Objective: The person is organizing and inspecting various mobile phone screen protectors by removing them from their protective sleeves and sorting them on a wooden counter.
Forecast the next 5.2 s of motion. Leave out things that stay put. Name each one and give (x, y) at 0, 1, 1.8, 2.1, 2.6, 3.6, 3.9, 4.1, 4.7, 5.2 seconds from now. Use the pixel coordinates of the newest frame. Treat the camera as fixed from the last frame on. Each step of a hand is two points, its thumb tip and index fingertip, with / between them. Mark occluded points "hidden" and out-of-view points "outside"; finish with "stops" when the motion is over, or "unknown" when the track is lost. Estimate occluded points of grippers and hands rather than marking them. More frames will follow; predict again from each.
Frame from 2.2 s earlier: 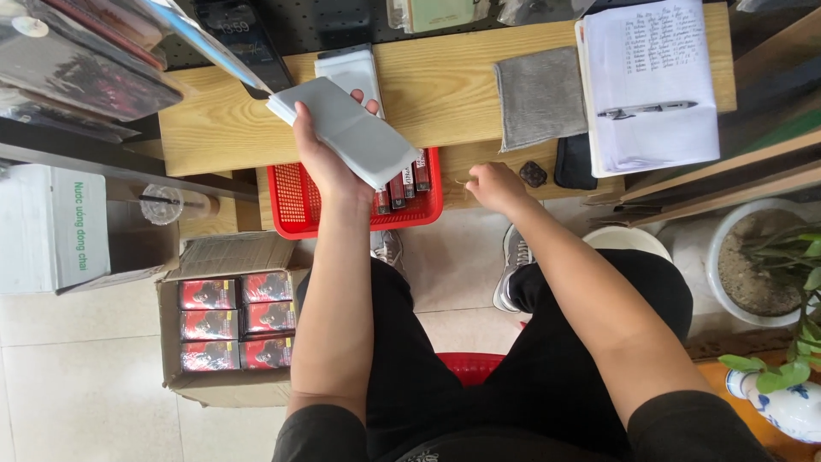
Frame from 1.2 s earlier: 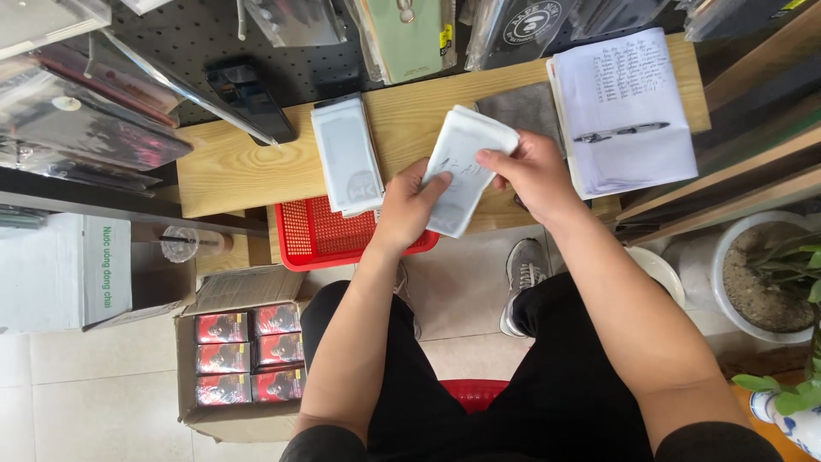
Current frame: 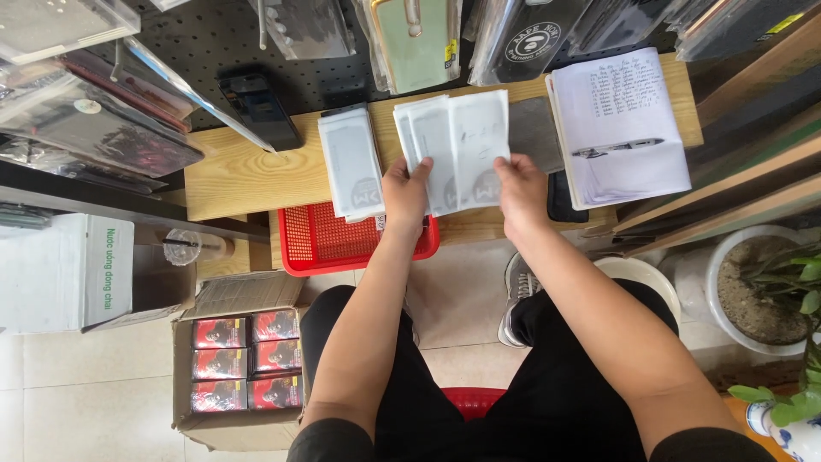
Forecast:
white sleeve marked 17 AIR: (480, 149) (428, 170) (427, 185) (467, 225) (490, 249) (479, 280) (479, 280) (471, 298) (450, 301) (434, 291)
black screen protector with eagle print: hidden hidden (421, 111) (472, 144) (500, 162) (493, 194) (489, 201) (475, 225) (449, 232) (429, 222)
left hand: (432, 158)/(428, 156) (388, 138)/(459, 133) (389, 152)/(464, 157) (430, 172)/(507, 190) (451, 197)/(535, 220) (451, 192)/(525, 211) (449, 186)/(525, 208) (443, 179)/(507, 187) (403, 174)/(469, 172) (389, 163)/(439, 160)
right hand: (502, 158)/(498, 164) (444, 183)/(439, 189) (439, 222)/(433, 230) (516, 155)/(477, 137) (545, 152)/(485, 129) (535, 132)/(494, 113) (524, 145)/(481, 131) (507, 166)/(465, 153) (482, 183)/(464, 144) (442, 242)/(420, 187)

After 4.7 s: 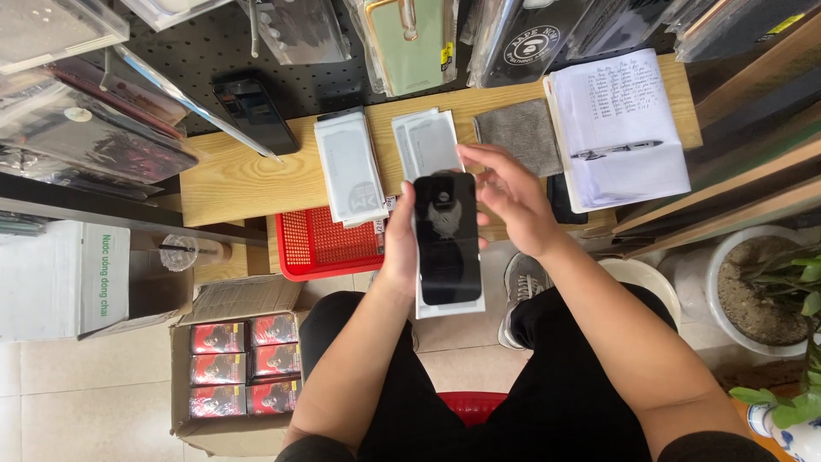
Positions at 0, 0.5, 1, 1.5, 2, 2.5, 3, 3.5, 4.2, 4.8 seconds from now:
white sleeve marked 17 AIR: (450, 308) (434, 299) (377, 278) (427, 295) (434, 306) (392, 285) (435, 304) (408, 282) (430, 300) (447, 298)
black screen protector with eagle print: (448, 239) (428, 228) (382, 211) (426, 227) (441, 240) (397, 212) (444, 240) (407, 212) (433, 234) (442, 231)
left hand: (401, 180)/(468, 178) (387, 170)/(437, 166) (333, 161)/(377, 143) (385, 174)/(433, 165) (414, 179)/(458, 167) (349, 163)/(395, 141) (416, 178)/(455, 165) (360, 162)/(404, 144) (390, 172)/(431, 157) (412, 181)/(452, 161)
right hand: (481, 190)/(462, 150) (441, 250)/(418, 194) (410, 327)/(375, 282) (438, 262)/(406, 216) (463, 221)/(447, 160) (411, 319)/(375, 277) (446, 239)/(422, 190) (422, 296)/(389, 245) (434, 262)/(402, 219) (472, 207)/(462, 148)

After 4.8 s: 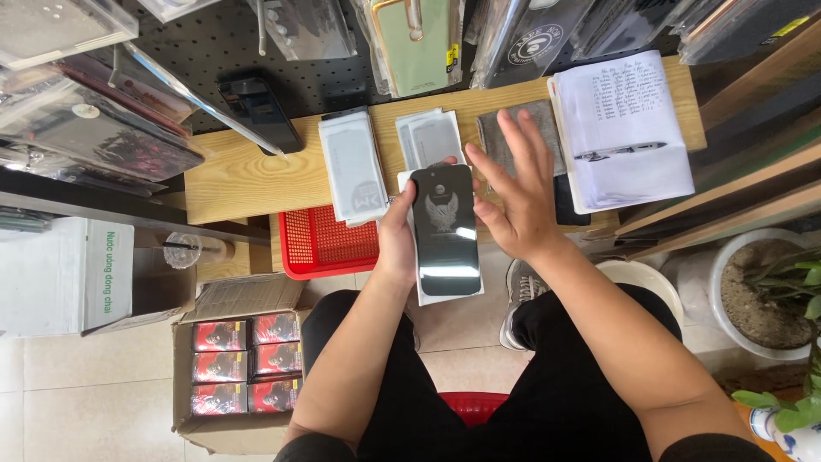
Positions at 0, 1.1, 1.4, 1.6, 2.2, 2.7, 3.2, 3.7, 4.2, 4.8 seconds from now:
white sleeve marked 17 AIR: (449, 296) (403, 262) (395, 242) (405, 239) (397, 237) (401, 241) (410, 226) (452, 242) (438, 224) (419, 201)
black screen protector with eagle print: (445, 230) (384, 196) (378, 185) (391, 184) (378, 185) (390, 187) (421, 207) (469, 229) (469, 211) (509, 191)
left hand: (416, 179)/(455, 160) (341, 162)/(361, 128) (323, 162)/(342, 128) (335, 159)/(358, 127) (319, 163)/(349, 129) (331, 158)/(355, 131) (396, 161)/(396, 136) (476, 206)/(454, 148) (458, 201)/(435, 142) (416, 176)/(417, 183)
right hand: (476, 206)/(466, 147) (455, 289)/(416, 223) (441, 300)/(407, 241) (435, 293)/(402, 241) (452, 262)/(430, 203) (444, 288)/(415, 235) (449, 280)/(416, 235) (479, 219)/(450, 170) (478, 174)/(467, 142) (560, 144)/(485, 131)

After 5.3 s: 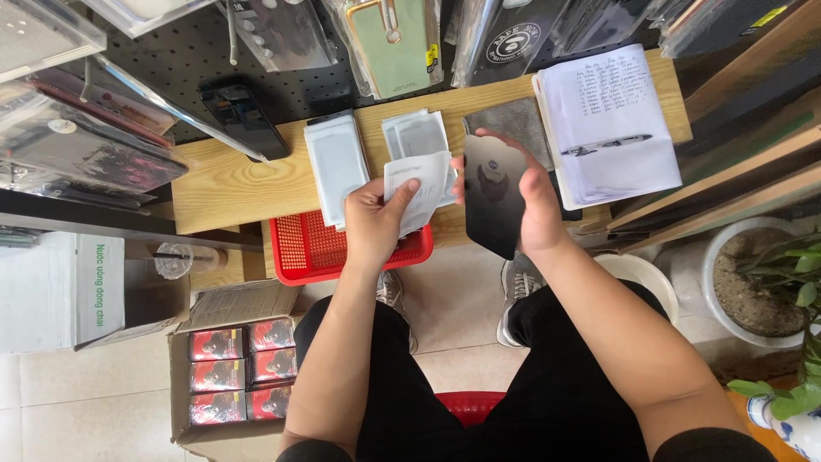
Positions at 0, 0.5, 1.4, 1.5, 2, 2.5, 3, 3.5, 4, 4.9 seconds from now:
white sleeve marked 17 AIR: (418, 190) (432, 193) (445, 207) (445, 207) (448, 211) (448, 213) (451, 214) (457, 211) (447, 230) (440, 231)
black screen protector with eagle print: (494, 195) (504, 193) (496, 205) (495, 206) (495, 213) (493, 215) (495, 216) (507, 206) (514, 185) (527, 153)
left hand: (414, 184)/(412, 188) (432, 196)/(425, 199) (430, 208)/(441, 209) (430, 209)/(441, 211) (437, 217)/(443, 215) (440, 216)/(443, 216) (444, 219)/(445, 218) (445, 223)/(446, 217) (449, 206)/(448, 199) (447, 201)/(424, 222)
right hand: (531, 173)/(477, 135) (534, 180)/(502, 123) (521, 188)/(483, 134) (519, 186)/(482, 135) (505, 198)/(474, 142) (498, 206)/(468, 145) (500, 212)/(469, 149) (529, 183)/(499, 123) (550, 125)/(487, 115) (594, 116)/(566, 89)

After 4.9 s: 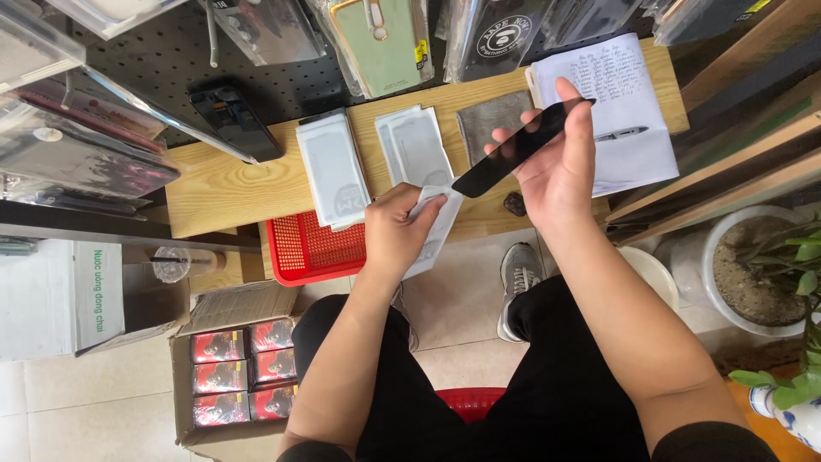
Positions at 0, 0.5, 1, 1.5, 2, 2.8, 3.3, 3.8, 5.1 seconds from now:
white sleeve marked 17 AIR: (434, 228) (438, 212) (444, 214) (443, 240) (436, 240) (410, 202) (408, 190) (465, 197) (431, 254)
black screen protector with eagle print: (520, 148) (511, 150) (491, 169) (449, 168) hidden hidden hidden hidden hidden
left hand: (441, 198)/(418, 220) (443, 199)/(445, 198) (451, 208)/(454, 201) (451, 202)/(452, 207) (444, 190)/(441, 197) (392, 166)/(398, 178) (389, 172)/(391, 192) (443, 194)/(434, 208) (375, 181)/(356, 153)
right hand: (585, 108)/(558, 82) (568, 104)/(554, 94) (531, 114)/(542, 100) (465, 167)/(457, 137) (447, 211)/(439, 183) (416, 242)/(410, 227) (400, 223)/(397, 239) (476, 145)/(467, 156) (413, 216)/(416, 235)

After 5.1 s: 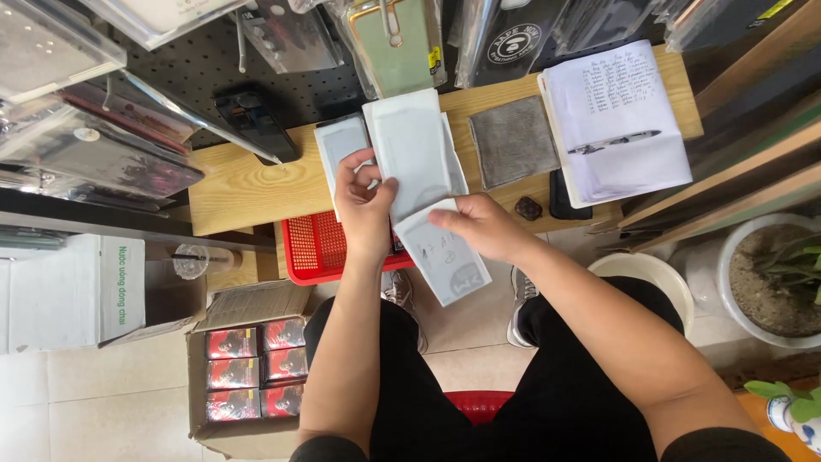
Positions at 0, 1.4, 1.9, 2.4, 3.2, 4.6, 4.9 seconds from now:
white sleeve marked 17 AIR: (443, 253) (436, 269) (454, 237) (467, 212) (471, 206) (426, 166) (395, 201)
plain white protector sleeve: (410, 154) (392, 192) (340, 195) (348, 166) (336, 166) stops
left hand: (389, 182)/(371, 155) (409, 170)/(403, 176) (324, 155)/(313, 155) (335, 132)/(311, 113) (481, 205)/(473, 194) (359, 164)/(340, 156) (362, 183)/(418, 160)
right hand: (426, 216)/(428, 235) (416, 249)/(430, 260) (443, 212)/(445, 222) (466, 164)/(464, 174) (486, 145)/(484, 152) (442, 196)/(450, 204) (421, 235)/(422, 242)

